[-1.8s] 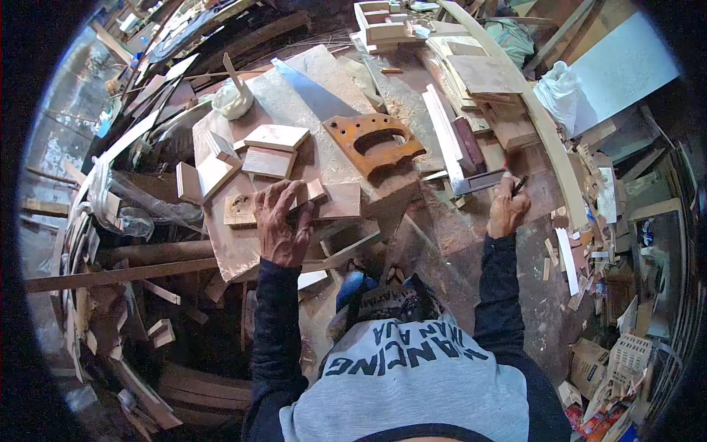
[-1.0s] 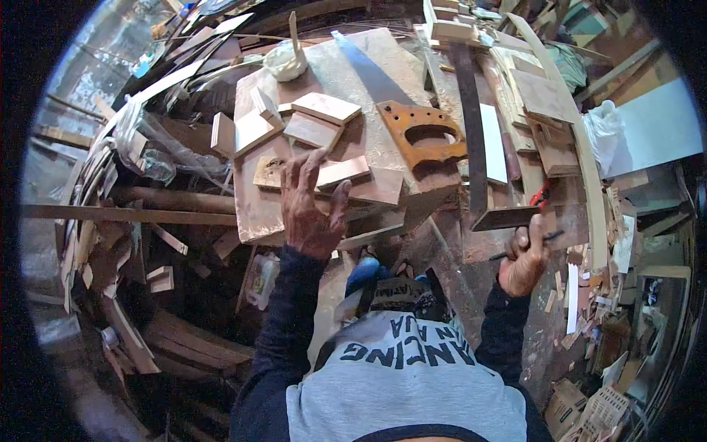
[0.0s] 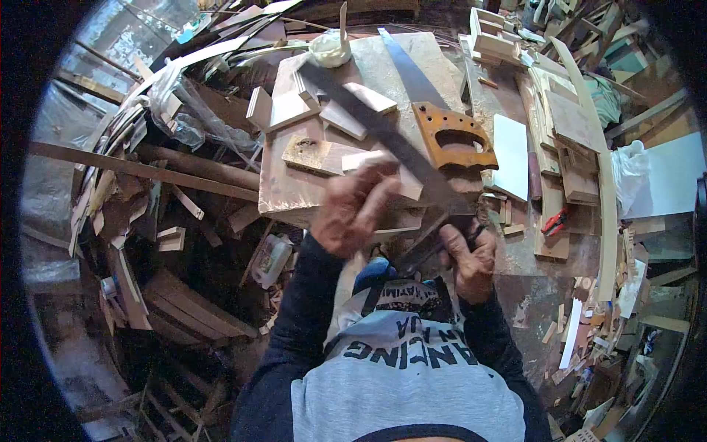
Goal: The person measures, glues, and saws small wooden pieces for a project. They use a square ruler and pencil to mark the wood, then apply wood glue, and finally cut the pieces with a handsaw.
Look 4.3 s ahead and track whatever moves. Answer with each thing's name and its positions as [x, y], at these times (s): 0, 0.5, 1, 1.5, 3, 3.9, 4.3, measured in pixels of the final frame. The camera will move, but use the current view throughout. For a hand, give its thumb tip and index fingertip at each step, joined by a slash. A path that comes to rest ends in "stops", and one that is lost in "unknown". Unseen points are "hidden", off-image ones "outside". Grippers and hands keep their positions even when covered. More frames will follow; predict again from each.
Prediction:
metal try square: [403, 149] [435, 145] [372, 176] [353, 201] [356, 217] [354, 209] [349, 210]
dark pencil: [476, 233] [492, 226] [456, 234] [439, 243] [441, 251] [454, 253] [458, 261]
small pale wood block: [362, 161] [375, 150] [424, 193] [392, 202] [400, 216] [406, 225] [400, 224]
left hand: [391, 186]/[392, 166] [376, 170]/[367, 148] [410, 201]/[413, 216] [387, 213]/[395, 228] [394, 226]/[401, 237] [404, 235]/[402, 248] [394, 234]/[394, 246]
right hand: [445, 225]/[439, 226] [461, 222]/[459, 226] [425, 223]/[419, 226] [410, 239]/[409, 249] [414, 249]/[411, 257] [461, 242]/[458, 239] [460, 242]/[459, 241]

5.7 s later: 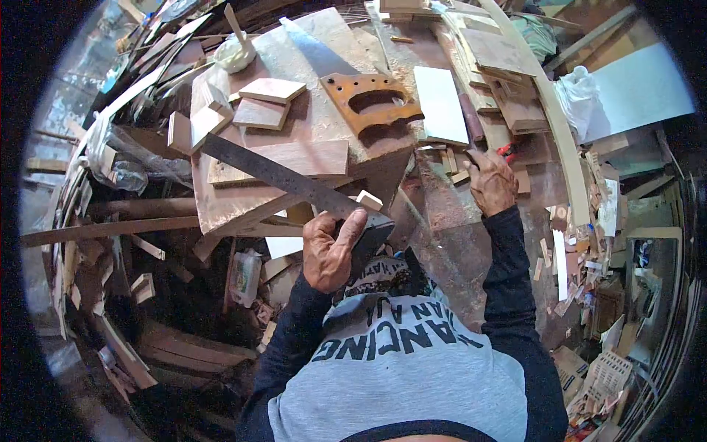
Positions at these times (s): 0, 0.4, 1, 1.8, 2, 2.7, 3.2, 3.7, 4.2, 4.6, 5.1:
metal try square: [309, 190] [311, 191] [317, 191] [331, 177] [352, 168] [473, 150] [471, 145] [471, 134] [472, 152] stops
dark pencil: [473, 160] [475, 160] [479, 167] [486, 178] [486, 178] hidden hidden hidden hidden hidden hidden
small pale wood block: [368, 202] [369, 202] [375, 203] [392, 192] [413, 189] [387, 198] [337, 203] [162, 191] [170, 182] [170, 171] [170, 169]
left hand: [362, 213]/[358, 232] [364, 213]/[362, 226] [370, 211]/[370, 221] [387, 203]/[384, 213] [406, 196]/[403, 205] [389, 203]/[388, 188] [351, 211]/[336, 189] [175, 180]/[172, 186] [183, 173]/[181, 177] [179, 163]/[180, 159] [178, 160]/[181, 156]
right hand: [470, 162]/[475, 154] [471, 164]/[475, 149] [452, 172]/[461, 160] [441, 201]/[440, 189] [409, 234]/[401, 225] [481, 195]/[474, 195] [469, 185]/[462, 202] [474, 165]/[465, 182] [221, 137]/[226, 113] [189, 128]/[171, 92] [173, 117]/[167, 91]

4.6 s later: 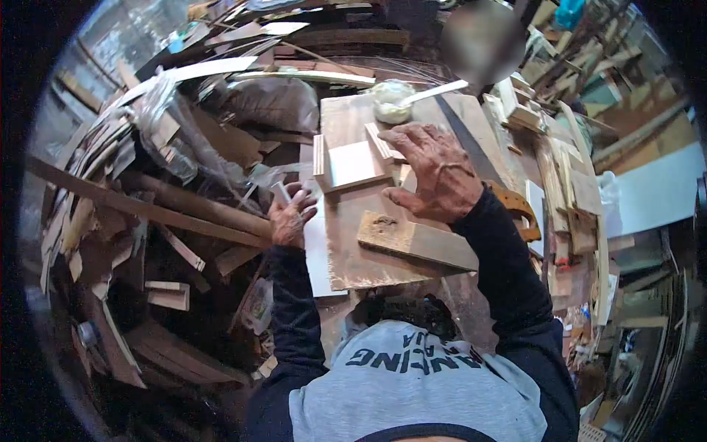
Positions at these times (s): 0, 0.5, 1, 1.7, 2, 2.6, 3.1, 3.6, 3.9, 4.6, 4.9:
small pale wood block: [283, 194] [285, 193] [282, 172] [277, 218] [271, 227] [241, 239] [577, 266] [574, 171] [575, 168] [590, 181] [591, 192]
U-shaped wooden assembly: [351, 161] [351, 161] [345, 164] [348, 163] [330, 156] [553, 158] [626, 189] [628, 199] [622, 198] [629, 208] [632, 210]
left hand: [300, 192]/[298, 186] [302, 189]/[301, 184] [297, 167]/[299, 164] [291, 210]/[293, 207] [285, 222]/[286, 218] [255, 228]/[255, 222] [578, 280]/[580, 260] [576, 185]/[568, 171] [575, 179]/[567, 171] [591, 200]/[583, 181] [586, 206]/[586, 184]
right hand: [397, 187]/[390, 133] [381, 162]/[379, 125] [362, 188]/[355, 161] [345, 158]/[346, 151] [343, 171]/[334, 147] [579, 193]/[581, 151] [624, 218]/[632, 183] [634, 211]/[635, 190] [627, 212]/[631, 191] [625, 230]/[636, 205] [627, 237]/[636, 203]

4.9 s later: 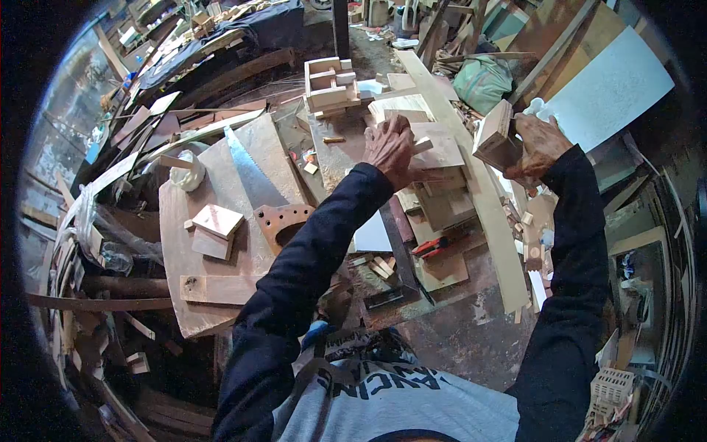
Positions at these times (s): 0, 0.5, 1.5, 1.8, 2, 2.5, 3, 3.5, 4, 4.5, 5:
small pale wood block: [421, 145] [419, 135] [354, 116] [326, 138] [319, 176] [202, 258] [153, 284] [163, 247] [164, 235] [153, 259] [158, 271]
U-shaped wooden assembly: [503, 137] [500, 138] [425, 108] [425, 110] [422, 115] [428, 117] stops
long plank with a knot: [234, 290] [234, 290] [234, 290] [234, 290] [234, 290] [234, 290] [227, 286] [180, 244] [187, 250] stops
pale flat wood block: [218, 220] [218, 220] [218, 220] [218, 220] [218, 220] [218, 220] [218, 220] [218, 220] [215, 218] [172, 232] [172, 232]
brownish flat wood block: [212, 244] [212, 244] [212, 244] [212, 244] [212, 244] [212, 244] [212, 244] [212, 244] [212, 244] [227, 250] [243, 257]
thin plywood panel: [433, 147] [432, 133] [407, 136] [407, 136] [407, 136] [407, 136] hidden hidden hidden hidden hidden
left hand: [421, 168]/[406, 139] [428, 156]/[405, 137] [373, 119]/[360, 125] [345, 138]/[341, 148] [332, 179]/[327, 179] [207, 266]/[206, 262] [155, 279]/[155, 282] [169, 251]/[162, 250] [170, 241]/[165, 238] [157, 257]/[158, 260] [162, 280]/[159, 267]
right hand: [510, 182]/[517, 121] [506, 176]/[521, 137] [431, 138]/[450, 108] [415, 133]/[441, 108] [409, 136]/[438, 108] [413, 46]/[434, 49] [232, 307]/[220, 274] [173, 273]/[172, 255] [201, 233]/[214, 204] [170, 247]/[172, 215] [232, 271]/[218, 245]

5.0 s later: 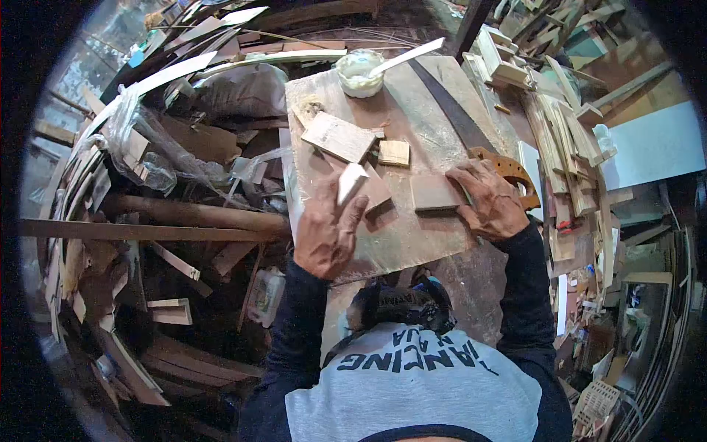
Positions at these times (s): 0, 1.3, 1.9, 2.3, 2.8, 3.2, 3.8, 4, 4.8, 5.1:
small pale wood block: [350, 183] [438, 213] [440, 213] [441, 213] [444, 209] [467, 205] [481, 201] [483, 199] [459, 185] [463, 186]
brownish flat wood block: [437, 192] [452, 203] [452, 203] [452, 203] [452, 203] [457, 201] [458, 199] hidden hidden hidden
small wood offcuts: [392, 151] [384, 150] [389, 147] [521, 119] [521, 133] stops
handsaw with wooden handle: [482, 150] [482, 150] [482, 150] [482, 150] [482, 150] [484, 154] [516, 160] [541, 206] [514, 262] [512, 264]
left hand: [364, 199]/[347, 179] [439, 225]/[424, 206] [440, 227]/[426, 207] [440, 227]/[429, 208] [442, 227]/[432, 206] [460, 220]/[457, 199] [475, 212]/[469, 193] [481, 206]/[473, 188] [468, 182]/[452, 176] [474, 183]/[456, 181]
right hand: [461, 207]/[455, 173] [383, 129]/[385, 119] [397, 164]/[403, 134] [522, 125]/[537, 118] [559, 141]/[560, 143] [532, 225]/[528, 199] [545, 224]/[555, 221] [555, 286]/[557, 280] [535, 337]/[543, 321] [532, 340]/[535, 331]

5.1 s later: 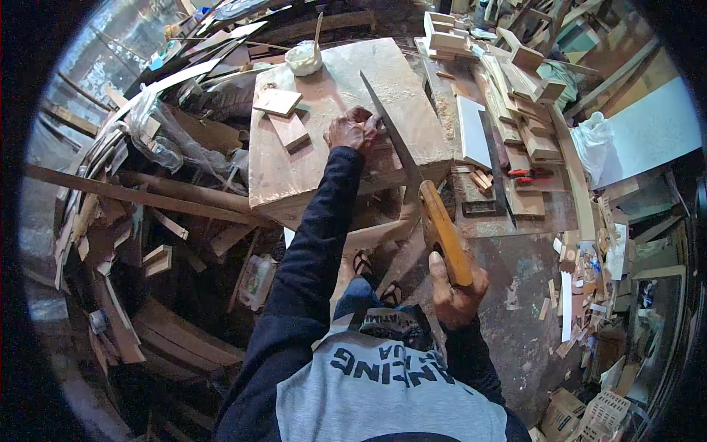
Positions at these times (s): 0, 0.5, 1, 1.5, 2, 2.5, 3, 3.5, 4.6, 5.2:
handsaw with wooden handle: [422, 185] [425, 190] [420, 184] [423, 189] [428, 203] [442, 213] [442, 208] [434, 199] [435, 196] [444, 230]
right hand: [439, 257]/[445, 248] [443, 265]/[450, 260] [443, 261]/[450, 241] [444, 263]/[448, 249] [446, 278]/[450, 266] [452, 294]/[470, 252] [458, 279]/[463, 250] [451, 276]/[457, 248] [451, 267]/[452, 249] [457, 292]/[460, 278]

